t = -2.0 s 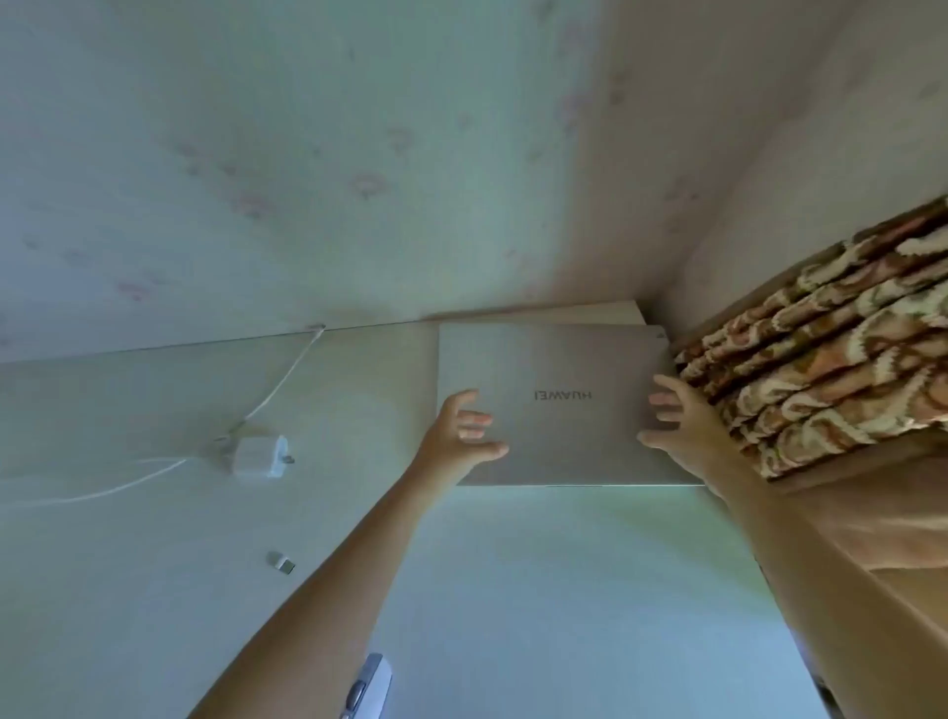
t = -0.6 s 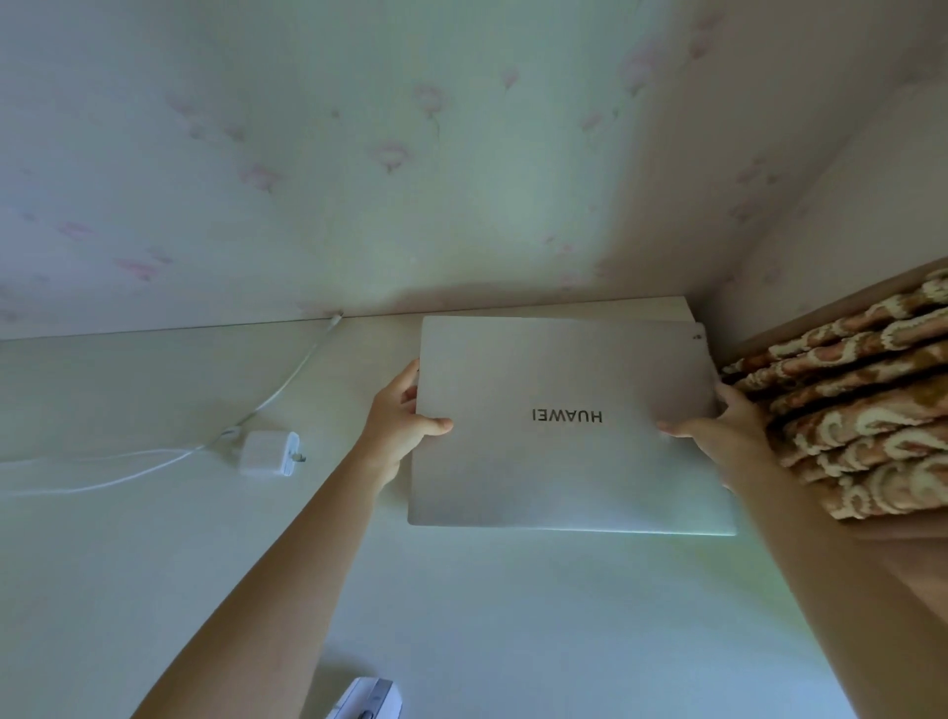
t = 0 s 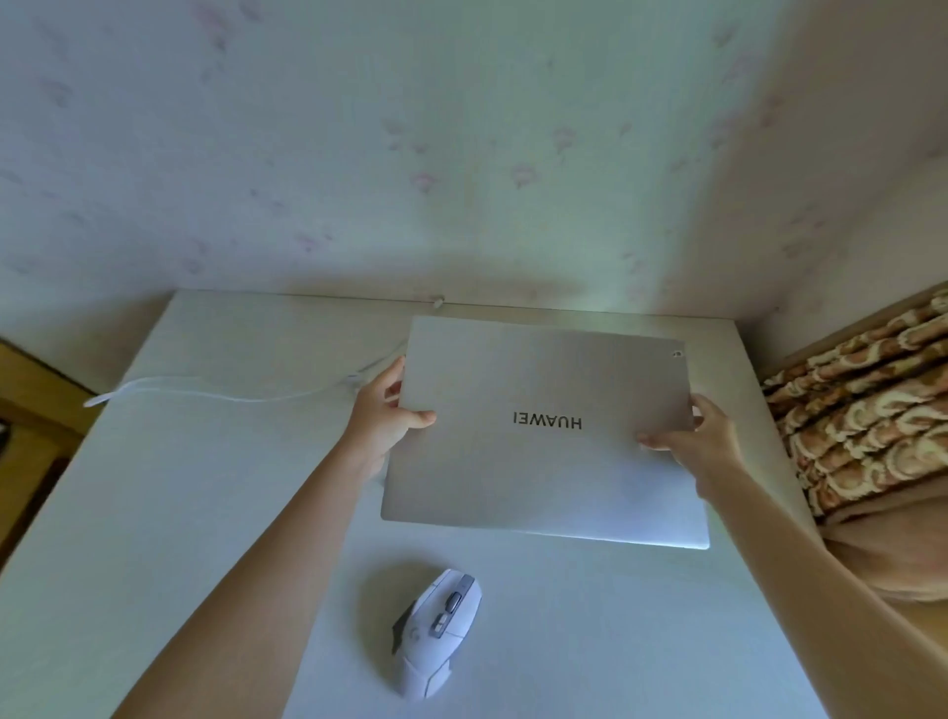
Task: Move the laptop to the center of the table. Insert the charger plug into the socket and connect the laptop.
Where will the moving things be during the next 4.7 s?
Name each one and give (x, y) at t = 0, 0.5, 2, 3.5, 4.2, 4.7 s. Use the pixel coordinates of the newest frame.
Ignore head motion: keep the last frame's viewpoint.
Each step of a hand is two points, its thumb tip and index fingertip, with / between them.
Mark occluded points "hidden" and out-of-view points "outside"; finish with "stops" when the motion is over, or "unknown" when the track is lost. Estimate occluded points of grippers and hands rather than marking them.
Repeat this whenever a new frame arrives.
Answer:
silver Huawei laptop: (545, 427) (418, 463) (326, 539) (346, 573) stops
white charger plug: (383, 396) (383, 396) (383, 396) (369, 361) (226, 338) outside
white charging cable: (252, 397) (252, 397) (252, 397) (303, 437) (291, 495) (194, 525)
left hand: (434, 427)/(430, 358) (241, 477)/(218, 406) (70, 542)/(69, 528) (357, 372)/(364, 375) (198, 364)/(205, 350) outside
right hand: (634, 443)/(670, 404) (471, 498)/(519, 445) (282, 586)/(344, 545) (351, 368)/(356, 379) (232, 357)/(261, 344) outside

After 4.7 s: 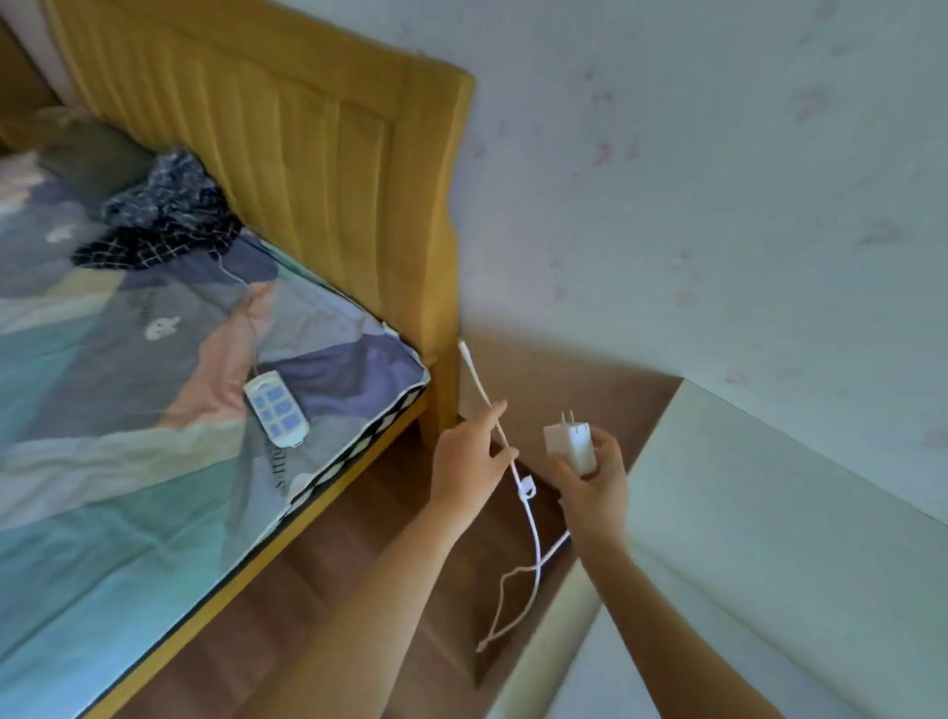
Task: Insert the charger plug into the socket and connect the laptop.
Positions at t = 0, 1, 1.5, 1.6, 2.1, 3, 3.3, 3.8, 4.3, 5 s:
white charger plug: (570, 446) (299, 388) (298, 388) (298, 389) (296, 399) hidden hidden (299, 382) stops
white charging cable: (530, 571) (302, 422) (315, 415) (311, 413) (308, 419) (271, 407) (191, 351) (231, 352) (192, 348) (371, 613)
left hand: (514, 448)/(503, 396) (235, 426)/(235, 393) (251, 430)/(246, 404) (253, 427)/(248, 400) (255, 433)/(254, 407) (218, 409)/(215, 376) (175, 339)/(186, 325) (231, 257)/(237, 219) (337, 407)/(362, 431) outside
right hand: (554, 455)/(576, 433) (286, 393)/(285, 376) (281, 387)/(273, 374) (281, 388)/(271, 376) (279, 390)/(262, 387) (266, 401)/(254, 381) (243, 359)/(225, 334) (288, 342)/(289, 288) (350, 496)/(394, 428) outside

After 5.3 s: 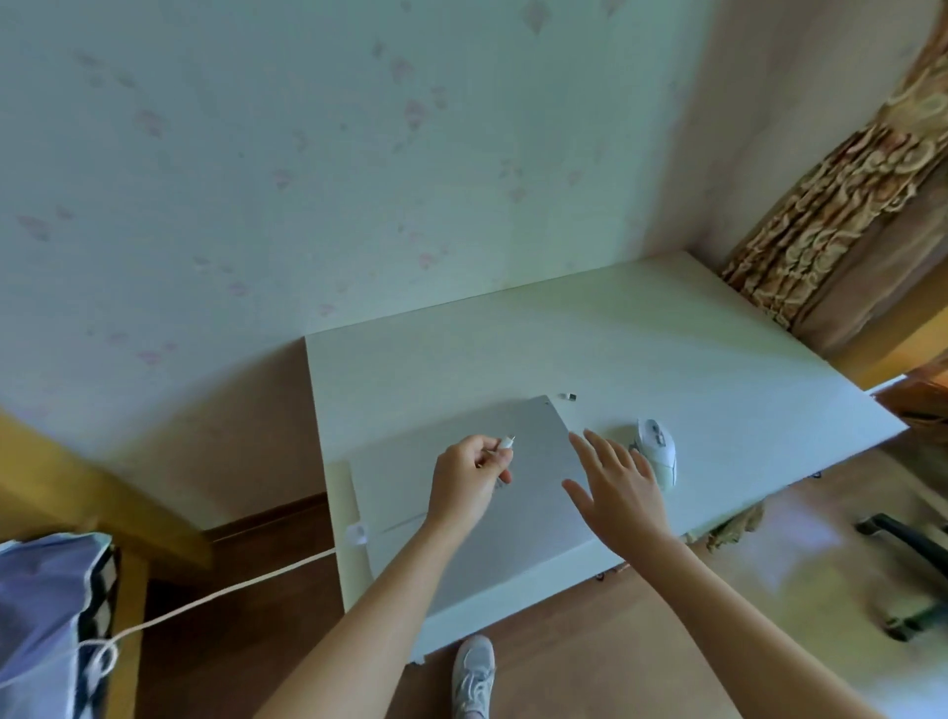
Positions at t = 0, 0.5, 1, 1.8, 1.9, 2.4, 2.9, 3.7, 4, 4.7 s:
silver Huawei laptop: (481, 511) (481, 511) (481, 511) (481, 511) (481, 511) (499, 474) (504, 451) (502, 451) (502, 454) (496, 436)
white charging cable: (237, 587) (278, 526) (269, 545) (206, 626) (207, 632) (210, 593) (198, 554) stops
left hand: (505, 446)/(505, 457) (526, 390)/(526, 399) (521, 415)/(525, 421) (354, 481)/(357, 484) (355, 478)/(358, 494) (361, 440)/(371, 445) (384, 393)/(392, 400) (385, 393)/(382, 414) (382, 402)/(381, 417) (392, 381)/(397, 399)
right hand: (565, 475)/(577, 428) (578, 413)/(586, 385) (574, 417)/(573, 378) (404, 449)/(404, 427) (390, 448)/(396, 440) (386, 404)/(409, 427) (398, 374)/(412, 399) (395, 377)/(408, 402) (392, 382)/(406, 404) (406, 357)/(424, 381)

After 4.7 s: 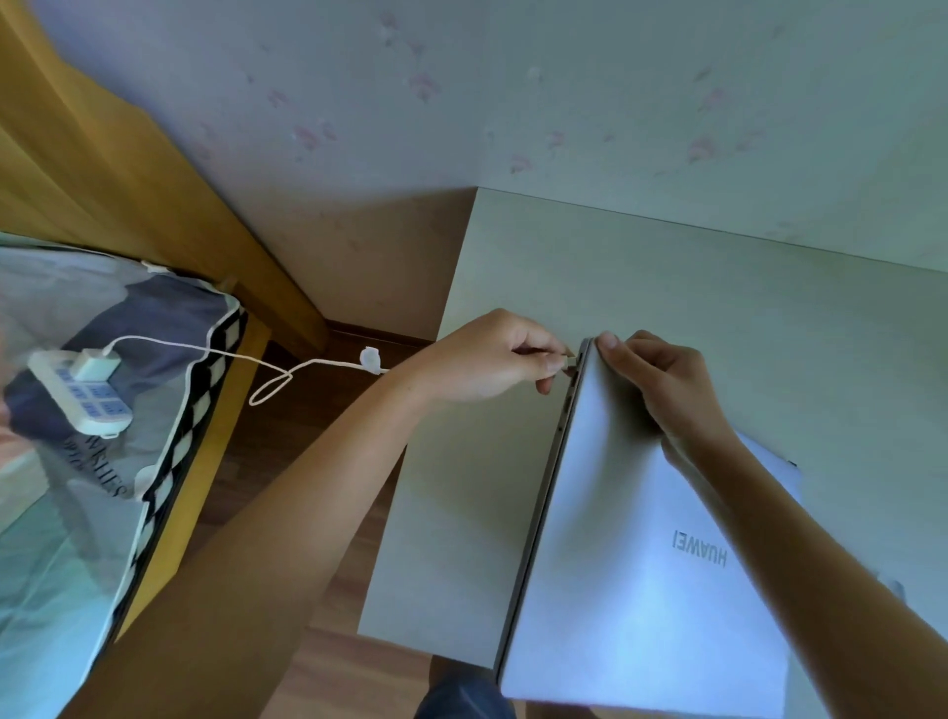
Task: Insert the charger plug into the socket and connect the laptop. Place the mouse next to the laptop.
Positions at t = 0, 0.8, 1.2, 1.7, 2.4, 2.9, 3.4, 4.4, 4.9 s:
silver Huawei laptop: (667, 541) (657, 533) (630, 529) (622, 531) (617, 537) (617, 537) (617, 537) (630, 522) (643, 535)
white charging cable: (281, 377) (277, 360) (303, 380) (306, 387) stops
left hand: (558, 356)/(550, 384) (541, 355)/(530, 377) (504, 382)/(516, 360) (512, 377)/(513, 357) (610, 459)/(604, 396) (769, 541)/(792, 467) (796, 540)/(786, 437) (770, 394)/(758, 433) (789, 431)/(772, 437)
right hand: (599, 331)/(603, 378) (560, 341)/(566, 377) (520, 366)/(523, 387) (513, 380)/(517, 386) (648, 441)/(652, 413) (810, 505)/(796, 455) (789, 460)/(781, 440) (816, 464)/(802, 456) (797, 479)/(795, 475)

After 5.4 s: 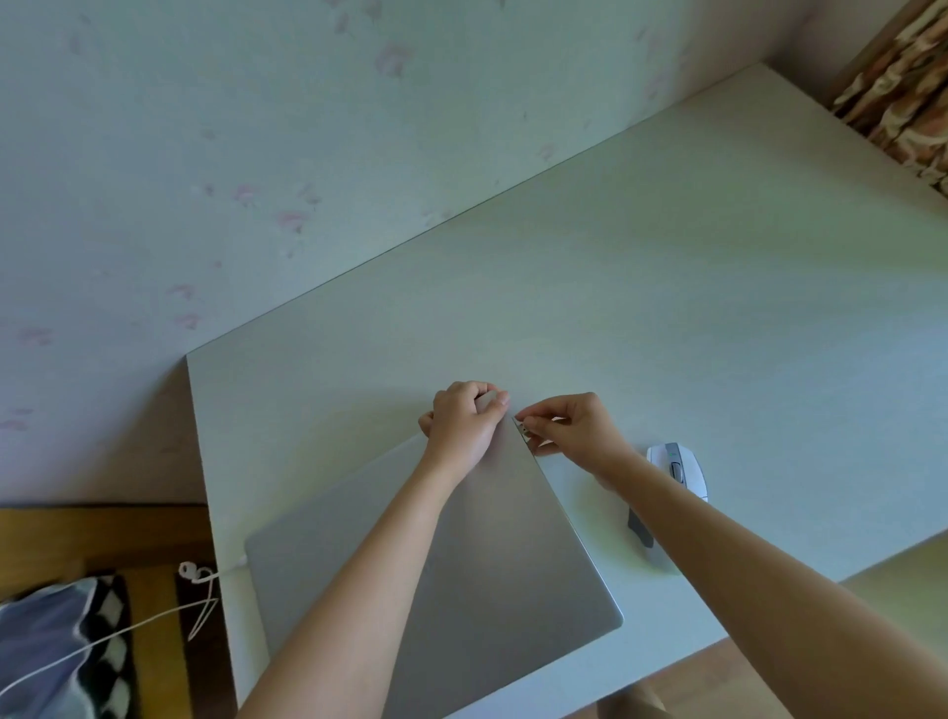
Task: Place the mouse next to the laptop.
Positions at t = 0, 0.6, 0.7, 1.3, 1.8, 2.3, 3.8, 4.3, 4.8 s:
silver Huawei laptop: (437, 571) (431, 568) (427, 567) (416, 573) stops
white wireless mouse: (673, 486) (673, 486) (673, 486) (673, 486) (673, 486) (673, 486) (679, 496) (599, 479) (595, 464)
left hand: (499, 390)/(497, 392) (512, 397)/(494, 388) (517, 415)/(490, 386) (510, 455)/(482, 400) (524, 463)/(489, 402) (520, 462)/(490, 404) (530, 513)/(489, 450) (561, 473)/(517, 403) (603, 433)/(565, 361)
right hand: (531, 422)/(523, 421) (521, 418)/(524, 418) (522, 421)/(525, 420) (529, 424)/(524, 427) (531, 426)/(524, 427) (528, 426)/(523, 426) (649, 505)/(651, 453) (594, 445)/(576, 428) (595, 412)/(550, 396)

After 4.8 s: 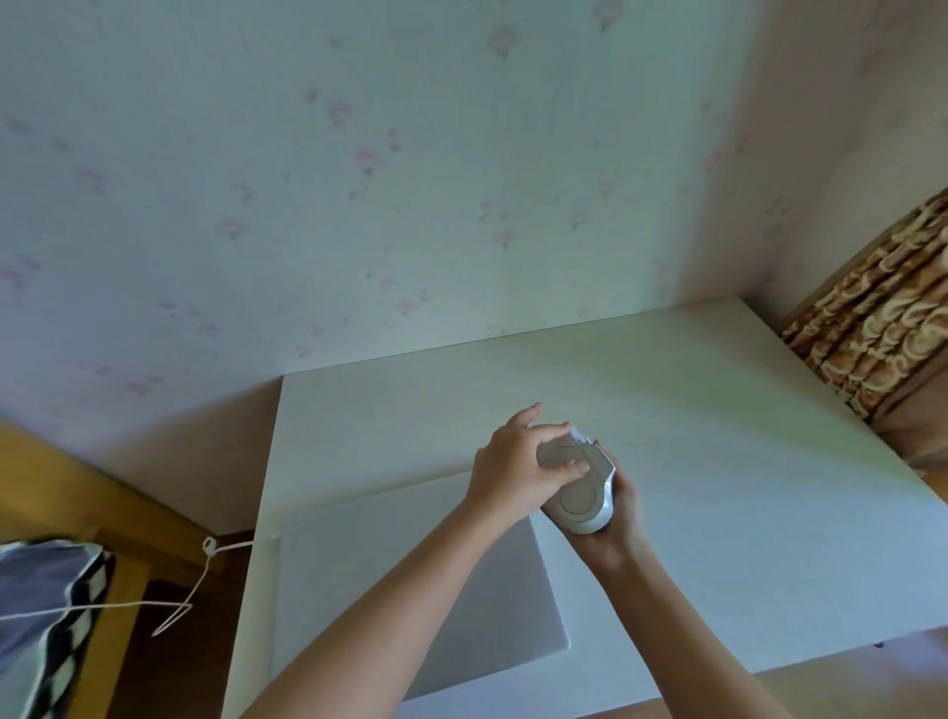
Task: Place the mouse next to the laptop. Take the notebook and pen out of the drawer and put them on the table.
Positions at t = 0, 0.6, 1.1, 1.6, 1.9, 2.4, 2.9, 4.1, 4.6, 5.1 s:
white wireless mouse: (578, 482) (565, 483) (575, 516) (570, 518) (572, 519) (572, 523) (572, 523) hidden hidden hidden
left hand: (586, 462)/(571, 420) (523, 457)/(514, 416) (488, 553)/(476, 504) (485, 554)/(474, 508) (485, 546)/(472, 507) (471, 533)/(464, 491) (390, 649)/(394, 571) unknown
right hand: (584, 446)/(559, 433) (555, 450)/(552, 449) (560, 542)/(557, 506) (556, 537)/(557, 502) (554, 535)/(557, 501) (553, 535)/(561, 492) (499, 695)/(534, 629) unknown

